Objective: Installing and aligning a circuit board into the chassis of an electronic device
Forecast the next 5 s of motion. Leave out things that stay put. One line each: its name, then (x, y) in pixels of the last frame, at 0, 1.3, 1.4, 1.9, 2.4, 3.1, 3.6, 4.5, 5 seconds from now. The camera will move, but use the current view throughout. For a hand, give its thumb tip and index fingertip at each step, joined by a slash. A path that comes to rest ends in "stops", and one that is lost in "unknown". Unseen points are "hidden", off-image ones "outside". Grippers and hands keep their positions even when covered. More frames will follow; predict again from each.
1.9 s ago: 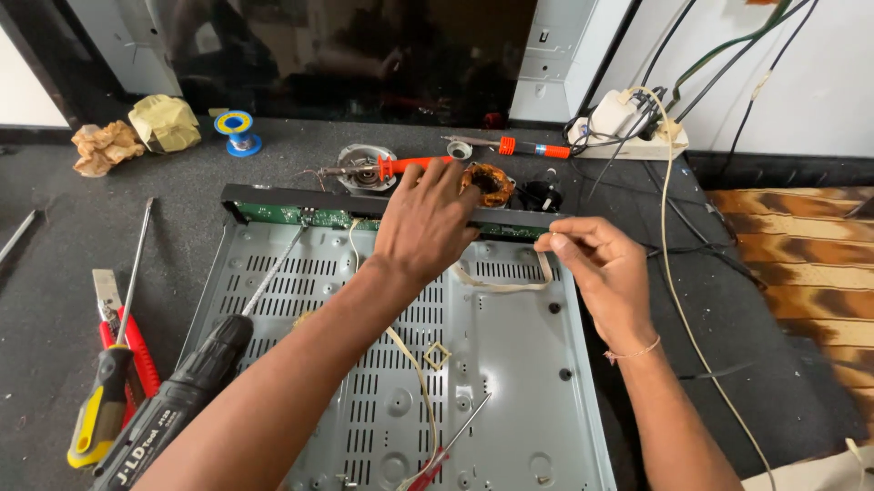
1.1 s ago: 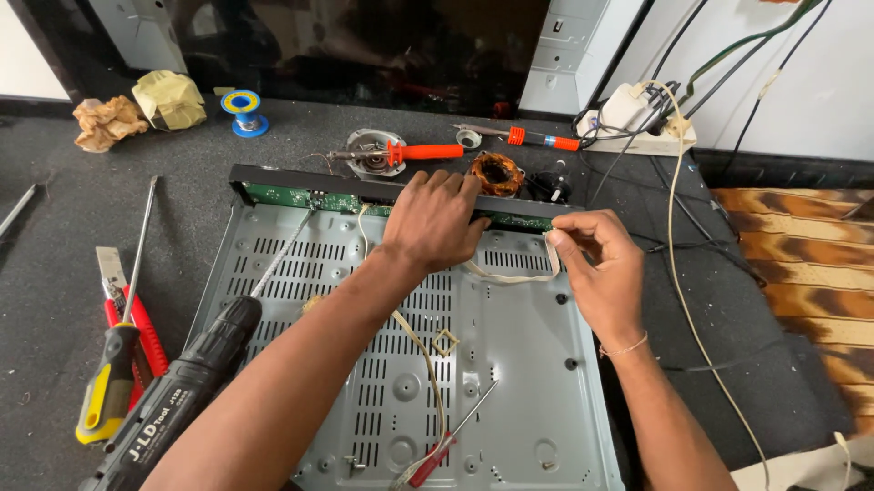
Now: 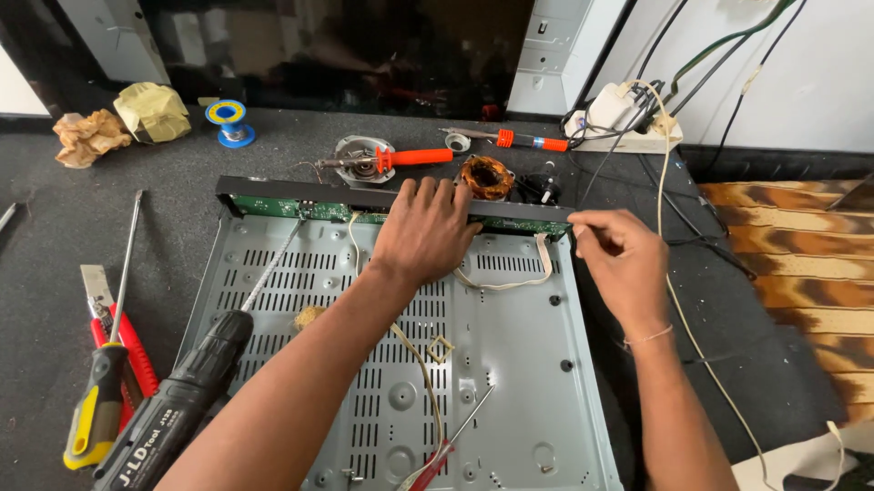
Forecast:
left hand: (477, 229)/(456, 193) (480, 226)/(457, 201) (481, 224)/(457, 199) (472, 229)/(458, 199) (476, 226)/(457, 198) (473, 224)/(458, 191) (467, 222)/(456, 201) (456, 220)/(453, 203) (459, 216)/(456, 202)
right hand: (579, 229)/(570, 220) (578, 264)/(556, 234) (579, 261)/(556, 237) (579, 257)/(558, 236) (574, 246)/(571, 232) (492, 224)/(481, 213) (481, 225)/(474, 226) (489, 232)/(479, 234) (479, 217)/(480, 228)

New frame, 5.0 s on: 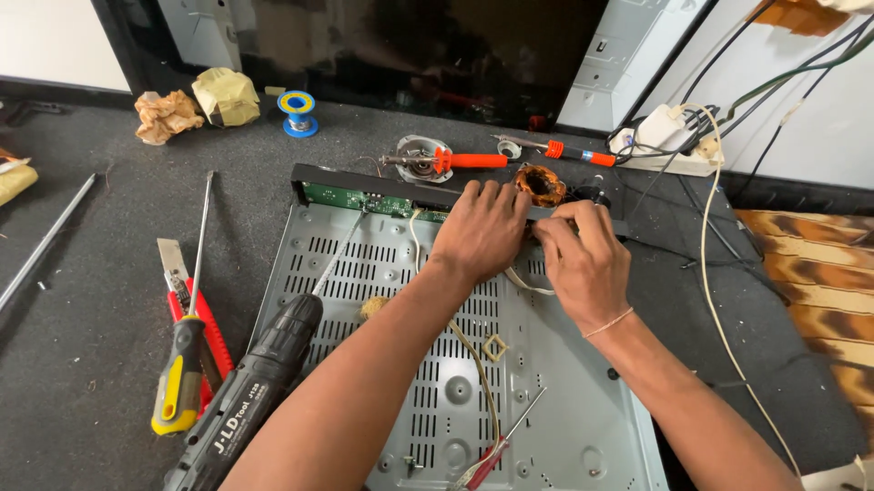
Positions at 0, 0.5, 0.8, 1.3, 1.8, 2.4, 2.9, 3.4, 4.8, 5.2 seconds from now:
left hand: (516, 220)/(513, 206) (514, 216)/(514, 205) (509, 216)/(511, 206) (510, 215)/(510, 205) (506, 218)/(511, 201) (523, 235)/(516, 201) (530, 238)/(518, 205) (538, 235)/(520, 205) (536, 230)/(517, 202) (534, 227)/(518, 205)
right hand: (543, 222)/(544, 233) (541, 226)/(541, 235) (546, 230)/(545, 243) (530, 238)/(538, 242) (533, 236)/(544, 244) (561, 228)/(568, 230) (604, 240)/(593, 236) (629, 273)/(600, 249) (644, 279)/(608, 251) (638, 283)/(603, 248)

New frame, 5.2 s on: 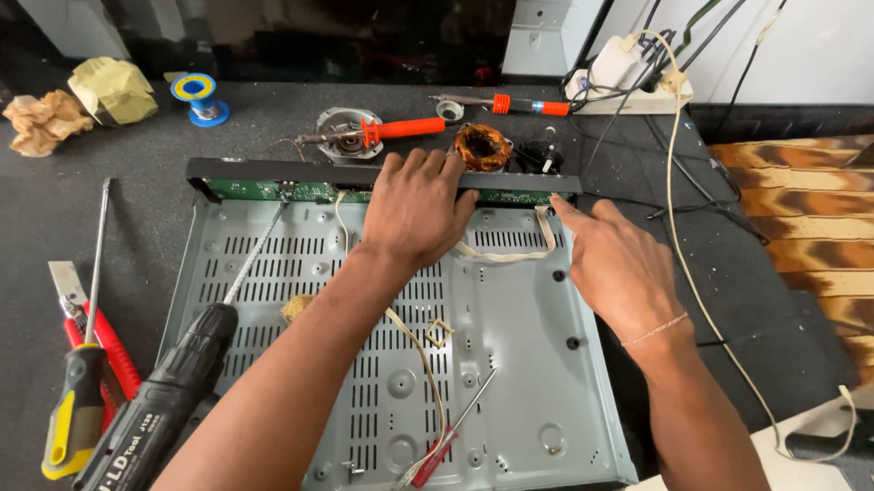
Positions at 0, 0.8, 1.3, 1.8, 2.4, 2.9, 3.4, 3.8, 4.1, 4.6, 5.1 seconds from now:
left hand: (472, 194)/(454, 172) (480, 196)/(452, 167) (479, 193)/(454, 169) (494, 213)/(470, 170) (531, 194)/(513, 167) (519, 201)/(514, 168) (518, 197)/(515, 169) (524, 191)/(514, 166) (524, 191)/(513, 167) (523, 192)/(514, 169) (534, 192)/(515, 169)
right hand: (587, 243)/(550, 208) (594, 236)/(561, 212) (584, 243)/(554, 211) (575, 260)/(556, 203) (582, 242)/(559, 205) (581, 235)/(558, 211) (585, 240)/(563, 203) (588, 239)/(564, 197) (588, 242)/(557, 202) stops

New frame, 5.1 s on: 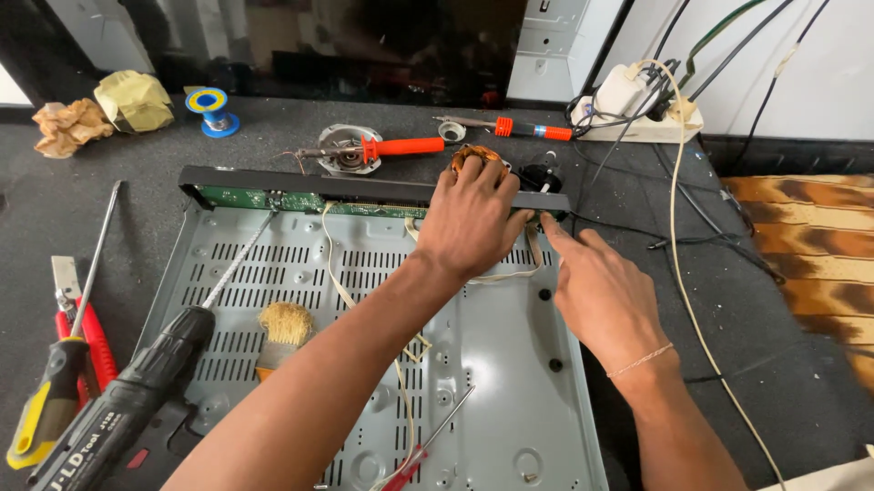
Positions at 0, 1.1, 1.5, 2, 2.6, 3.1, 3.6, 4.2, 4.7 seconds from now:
left hand: (526, 216)/(508, 191) (525, 218)/(506, 189) (524, 218)/(508, 192) (512, 217)/(492, 185) (467, 215)/(457, 181) (458, 220)/(448, 181) (454, 213)/(443, 186) (464, 229)/(450, 181) (458, 213)/(450, 183)

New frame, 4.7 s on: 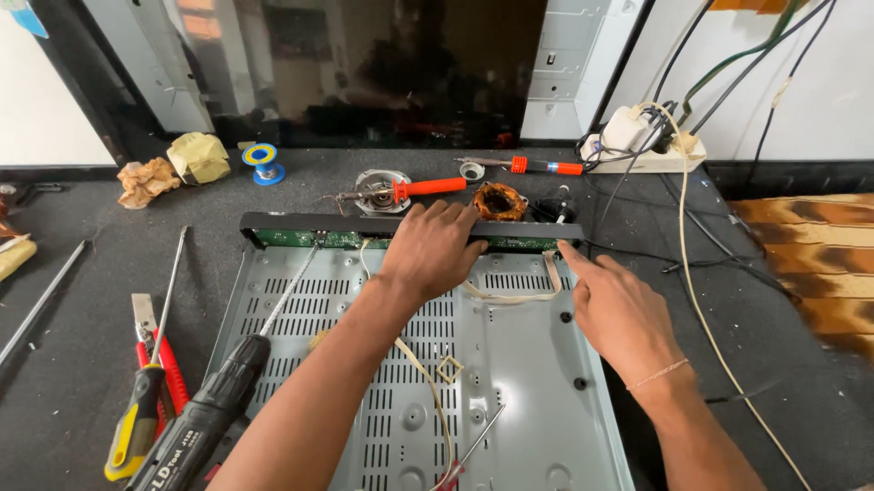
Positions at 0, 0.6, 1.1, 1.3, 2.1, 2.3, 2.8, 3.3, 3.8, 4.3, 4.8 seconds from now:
left hand: (481, 246)/(473, 218) (490, 248)/(470, 219) (500, 248)/(464, 227) (495, 248)/(463, 227) (496, 248)/(462, 223) (491, 249)/(464, 224) (480, 236)/(466, 221) (471, 230)/(466, 222) stops
right hand: (591, 288)/(563, 252) (588, 290)/(562, 256) (591, 286)/(564, 259) (559, 272)/(544, 262) (489, 261)/(487, 253) (489, 257)/(480, 247) (474, 248)/(475, 250) (474, 243)/(480, 244) (478, 238)/(486, 253) stops

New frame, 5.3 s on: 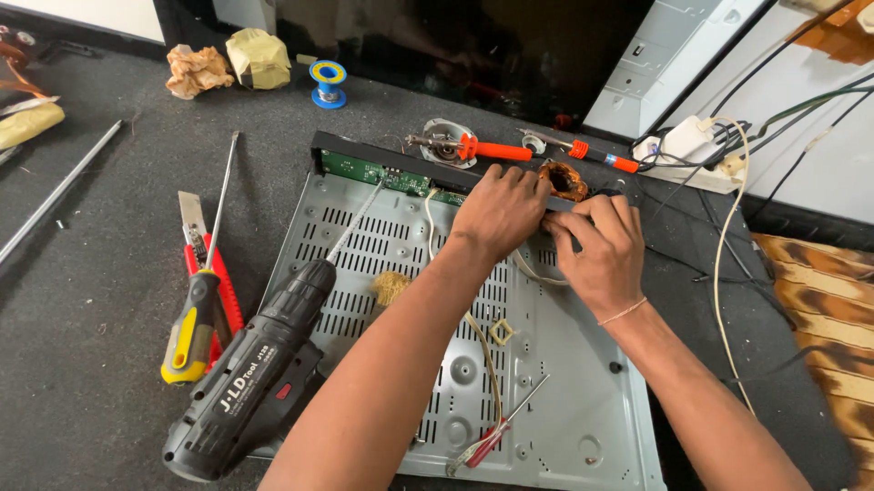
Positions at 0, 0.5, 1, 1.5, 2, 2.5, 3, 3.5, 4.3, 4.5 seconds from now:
long green circuit board: (467, 199) (468, 199) (466, 200) (468, 196) (473, 199) (473, 198) (476, 197) (476, 198) (487, 203) (491, 202)
left hand: (538, 203)/(532, 191) (534, 202)/(531, 190) (536, 210)/(532, 191) (549, 223)/(535, 193) (540, 216)/(539, 195) (535, 230)/(537, 192) (536, 232)/(538, 190) (534, 231)/(539, 183) (539, 224)/(538, 219) (542, 215)/(539, 222)
right hand: (551, 217)/(556, 223) (552, 216)/(561, 200) (553, 217)/(556, 195) (559, 216)/(558, 190) (561, 228)/(562, 192) (569, 226)/(568, 189) (571, 222)/(567, 193) (582, 223)/(569, 199) (587, 230)/(579, 220) (593, 231)/(584, 225)

